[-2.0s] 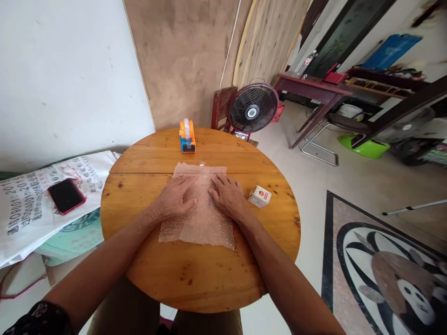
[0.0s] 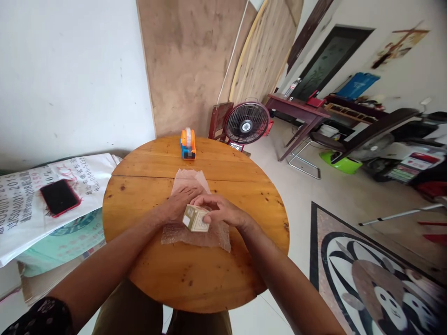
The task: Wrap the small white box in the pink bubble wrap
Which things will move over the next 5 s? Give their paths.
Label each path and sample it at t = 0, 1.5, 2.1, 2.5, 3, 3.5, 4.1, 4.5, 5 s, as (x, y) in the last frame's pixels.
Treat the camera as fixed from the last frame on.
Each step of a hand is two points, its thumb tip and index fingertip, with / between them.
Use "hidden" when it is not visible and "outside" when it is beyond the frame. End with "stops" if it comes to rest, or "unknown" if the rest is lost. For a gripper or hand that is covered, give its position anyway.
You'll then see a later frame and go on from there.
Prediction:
small white box with red logo: (196, 219) (200, 203) stops
pink bubble wrap sheet: (195, 212) (195, 212) (195, 212) (195, 212) (197, 209) (200, 199) (199, 195) stops
right hand: (201, 224)/(194, 214) (201, 211)/(199, 197) (202, 215)/(198, 194) (200, 213)/(197, 190) (207, 195)/(206, 175) (215, 190)/(204, 178) (210, 195)/(208, 192) (209, 196)/(209, 192) (206, 198)/(200, 196)

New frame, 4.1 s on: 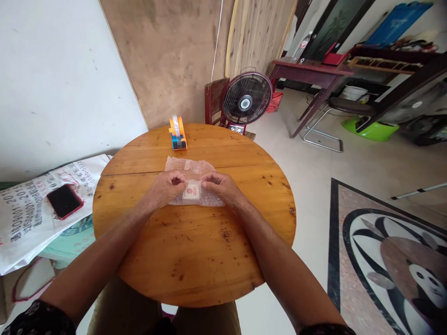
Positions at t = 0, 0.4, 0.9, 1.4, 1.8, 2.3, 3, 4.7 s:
pink bubble wrap sheet: (191, 185) (192, 187) (189, 186) (186, 185) (183, 187) (184, 184) (185, 181) (200, 188)
left hand: (188, 185)/(184, 186) (187, 185)/(184, 186) (188, 184)/(184, 185) (183, 184)/(177, 185) (167, 193)/(159, 195) (174, 192)/(167, 193) (184, 187)/(179, 187) (191, 198)/(191, 196)
right hand: (200, 184)/(201, 181) (202, 185)/(203, 181) (197, 188)/(191, 186) (191, 195)/(189, 192) (191, 195)/(186, 190) (190, 195)/(184, 190) (191, 195)/(179, 185) (199, 165)/(189, 164)

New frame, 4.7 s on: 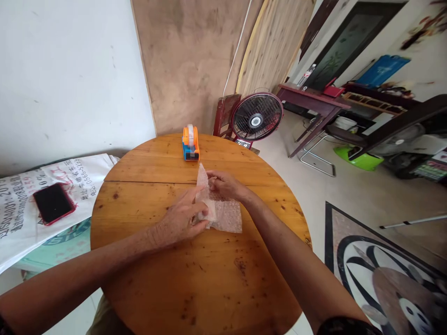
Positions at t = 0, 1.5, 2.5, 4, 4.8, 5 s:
left hand: (204, 219)/(205, 217) (203, 217)/(206, 217) (206, 217)/(205, 208) (204, 212)/(209, 205) (206, 212)/(213, 206) (206, 213)/(213, 206)
right hand: (212, 181)/(201, 178) (229, 207)/(230, 193) (218, 209)/(214, 190) (211, 171)/(208, 173) (205, 178)/(206, 170) (207, 176)/(213, 169)

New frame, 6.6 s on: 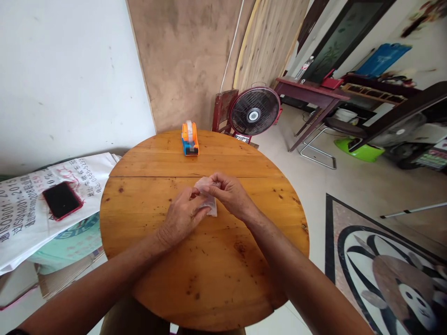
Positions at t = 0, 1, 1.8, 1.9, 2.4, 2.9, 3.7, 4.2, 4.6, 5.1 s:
pink bubble wrap sheet: (206, 197) (201, 205) (202, 205) (202, 204) (201, 198) (200, 201) (202, 209) (203, 210) (203, 207) (198, 205)
left hand: (203, 206)/(207, 199) (197, 208)/(201, 189) (193, 211)/(200, 203) (194, 210)/(199, 201) (197, 195)/(195, 193) (201, 200)/(202, 191) (203, 209)/(204, 197) (203, 209)/(205, 196) (203, 203)/(203, 197) (201, 196)/(199, 198)
right hand: (202, 188)/(208, 189) (208, 215)/(202, 212) (211, 213)/(200, 208) (211, 212)/(202, 206) (201, 210)/(198, 187) (201, 204)/(201, 192) (208, 200)/(205, 189) (209, 186)/(208, 194) (210, 185)/(210, 194) (203, 189)/(200, 196)

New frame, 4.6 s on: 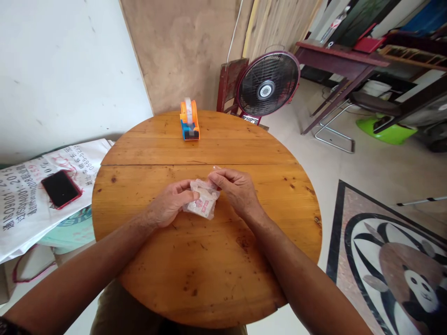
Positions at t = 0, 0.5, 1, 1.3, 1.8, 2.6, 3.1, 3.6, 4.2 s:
small white box with red logo: (203, 201) (198, 196) (196, 194) (197, 193) (195, 194) (194, 196) (197, 192) (203, 190) (205, 189)
pink bubble wrap sheet: (203, 199) (197, 196) (195, 193) (196, 194) (194, 196) (193, 197) (196, 194) (202, 191) (204, 190)
left hand: (202, 195)/(204, 187) (200, 186)/(199, 189) (198, 185)/(199, 184) (196, 184)/(196, 188) (197, 183)/(193, 189) (195, 182)/(191, 190) (195, 182)/(192, 187) (191, 181)/(194, 174) (197, 191)/(199, 180)
right hand: (211, 174)/(211, 185) (203, 178)/(200, 187) (205, 175)/(202, 179) (202, 174)/(201, 181) (199, 181)/(194, 187) (199, 189)/(194, 188) (207, 200)/(205, 165) (206, 201)/(203, 185) (210, 198)/(203, 174)

